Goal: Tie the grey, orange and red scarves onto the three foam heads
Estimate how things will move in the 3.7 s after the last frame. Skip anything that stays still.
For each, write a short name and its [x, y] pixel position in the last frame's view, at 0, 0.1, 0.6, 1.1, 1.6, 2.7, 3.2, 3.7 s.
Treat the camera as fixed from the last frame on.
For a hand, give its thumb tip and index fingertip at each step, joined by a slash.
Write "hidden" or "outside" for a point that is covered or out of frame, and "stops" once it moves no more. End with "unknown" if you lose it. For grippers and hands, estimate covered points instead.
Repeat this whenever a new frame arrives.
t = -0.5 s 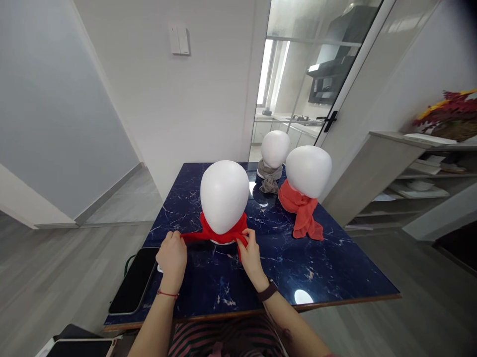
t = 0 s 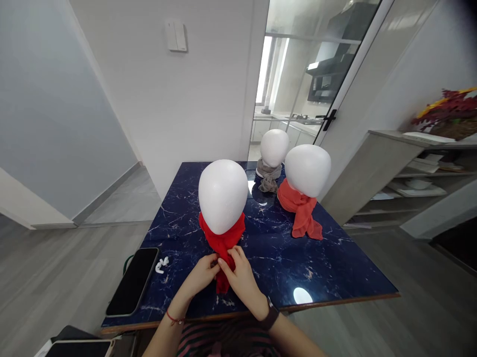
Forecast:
red scarf: [222, 245] [221, 247] [221, 249] [221, 247] [222, 247] [334, 278] [354, 274] hidden
white foam head: [223, 195] [223, 195] [223, 195] [223, 195] [223, 195] [394, 218] [390, 223] hidden
left hand: [222, 264]/[225, 268] [213, 262]/[216, 264] [207, 231]/[205, 228] [199, 231]/[203, 227] [197, 225]/[199, 218] [357, 337]/[334, 288] [311, 290]/[318, 280] [271, 259]/[277, 260]
right hand: [223, 261]/[221, 258] [230, 264]/[224, 263] [242, 222]/[242, 217] [243, 218]/[240, 217] [250, 218]/[246, 212] [355, 259]/[351, 249] [373, 262]/[369, 255] unknown

